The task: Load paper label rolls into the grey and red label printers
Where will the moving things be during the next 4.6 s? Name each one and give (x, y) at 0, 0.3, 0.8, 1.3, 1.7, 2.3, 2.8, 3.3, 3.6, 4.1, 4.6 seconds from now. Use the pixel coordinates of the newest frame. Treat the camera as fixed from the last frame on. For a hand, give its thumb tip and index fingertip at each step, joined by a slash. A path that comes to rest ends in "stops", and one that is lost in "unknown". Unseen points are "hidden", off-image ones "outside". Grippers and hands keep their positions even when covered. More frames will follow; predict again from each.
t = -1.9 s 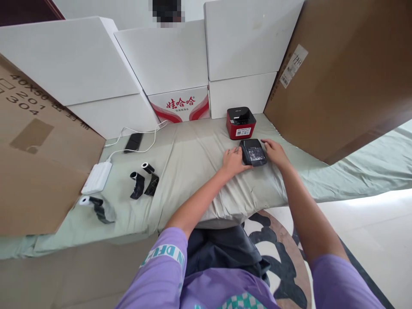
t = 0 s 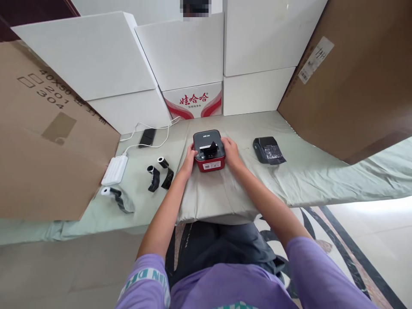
label roll with black strip: (153, 173) (153, 173) (153, 173) (153, 173) (153, 173) (153, 173) (153, 173) (153, 173) (153, 173) (155, 170) (197, 139)
label roll with dark grey strip: hidden hidden hidden (210, 151) (210, 151) (208, 147) (161, 141) (125, 167) (135, 175) stops
left hand: (198, 150)/(197, 142) (198, 152)/(197, 143) (198, 151)/(197, 142) (198, 151)/(196, 140) (195, 148)/(196, 142) (206, 150)/(210, 148) (163, 138)/(163, 134) (131, 171)/(128, 163) (140, 178)/(139, 171) (158, 170)/(161, 162) (200, 142)/(201, 136)

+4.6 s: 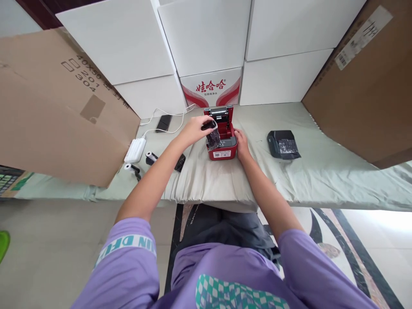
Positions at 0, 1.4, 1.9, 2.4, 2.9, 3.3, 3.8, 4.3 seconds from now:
red label printer: (222, 143) (222, 142) (222, 142) (221, 141) (222, 140) (222, 140) (222, 140) (228, 135)
left hand: (212, 129)/(214, 123) (217, 132)/(223, 132) (217, 136)/(222, 134) (215, 136)/(222, 130) (214, 137)/(222, 131) (217, 138)/(223, 134) (218, 140)/(223, 133) (228, 142)/(217, 122)
right hand: (234, 129)/(231, 129) (234, 130)/(230, 130) (234, 130)/(230, 130) (234, 130)/(230, 130) (234, 129)/(230, 130) (235, 129)/(230, 129) (231, 132)/(230, 127) (231, 147)/(231, 126)

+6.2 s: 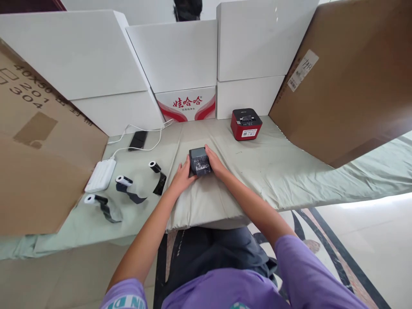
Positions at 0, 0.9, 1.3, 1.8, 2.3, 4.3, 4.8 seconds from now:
label roll with black strip: hidden hidden hidden hidden (198, 154) (125, 167) (131, 178)
right hand: (204, 144)/(200, 142) (204, 148)/(205, 144) (204, 149)/(204, 144) (210, 149)/(206, 147) (201, 147)/(199, 144) (133, 168)/(120, 165) (134, 167)/(135, 164)

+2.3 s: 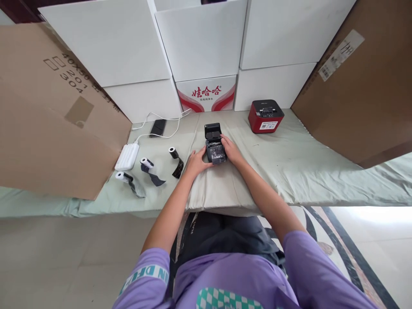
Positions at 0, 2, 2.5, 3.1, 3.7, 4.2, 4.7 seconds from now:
label roll with black strip: (174, 153) hidden hidden (218, 123) (221, 134) (220, 137) (216, 140)
label roll with black strip: (215, 144) (150, 150) (154, 162) stops
right hand: (219, 137)/(217, 135) (156, 152)/(145, 149) (157, 151)/(157, 149) (216, 126)/(216, 120) (216, 137)/(219, 131) (219, 142)/(218, 134) (217, 144)/(214, 137)

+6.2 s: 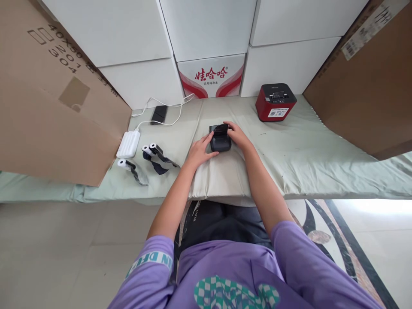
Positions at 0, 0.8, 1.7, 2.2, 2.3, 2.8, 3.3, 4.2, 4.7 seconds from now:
grey label printer: (220, 139) (219, 139) (287, 142) stops
red label printer: (276, 102) (276, 102) (276, 102) (277, 102) (279, 101) (229, 100) (215, 132) stops
label roll with black strip: hidden hidden hidden hidden hidden hidden hidden (214, 128) (174, 123)
label roll with black strip: (220, 130) (219, 127) (291, 127) stops
left hand: (217, 153)/(214, 131) (218, 153)/(211, 130) (283, 159)/(275, 133) (270, 96)/(264, 98) (272, 96)/(269, 97) (213, 102)/(218, 102) (201, 132)/(206, 136) (210, 129)/(215, 129) (178, 120)/(175, 117)

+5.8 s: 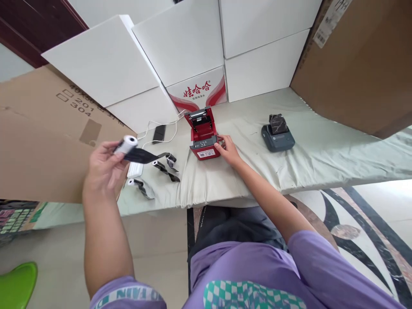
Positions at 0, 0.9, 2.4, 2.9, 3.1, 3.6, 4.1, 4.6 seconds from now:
grey label printer: (278, 137) (278, 137) (278, 137) (278, 137) (278, 137) (278, 137) (278, 138) (229, 133)
red label printer: (205, 142) (206, 143) (207, 140) (205, 139) (218, 131) (257, 94) (259, 101) (259, 101)
label roll with black strip: (277, 124) (277, 124) (277, 124) (277, 124) (277, 124) (277, 124) (277, 126) (226, 121)
label roll with dark grey strip: (126, 147) (204, 135) hidden hidden hidden hidden hidden hidden
left hand: (128, 153)/(123, 144) (202, 135)/(203, 132) (205, 129)/(204, 140) (197, 141)/(198, 138) (218, 139)/(207, 125) (265, 103)/(242, 88) (267, 138)/(248, 115) (236, 151)/(221, 123)
right hand: (213, 143)/(215, 137) (213, 144)/(215, 137) (212, 144)/(214, 136) (209, 152)/(214, 133) (220, 140)/(222, 126) (264, 104)/(263, 92) (285, 113)/(281, 112) (239, 119)/(230, 120)

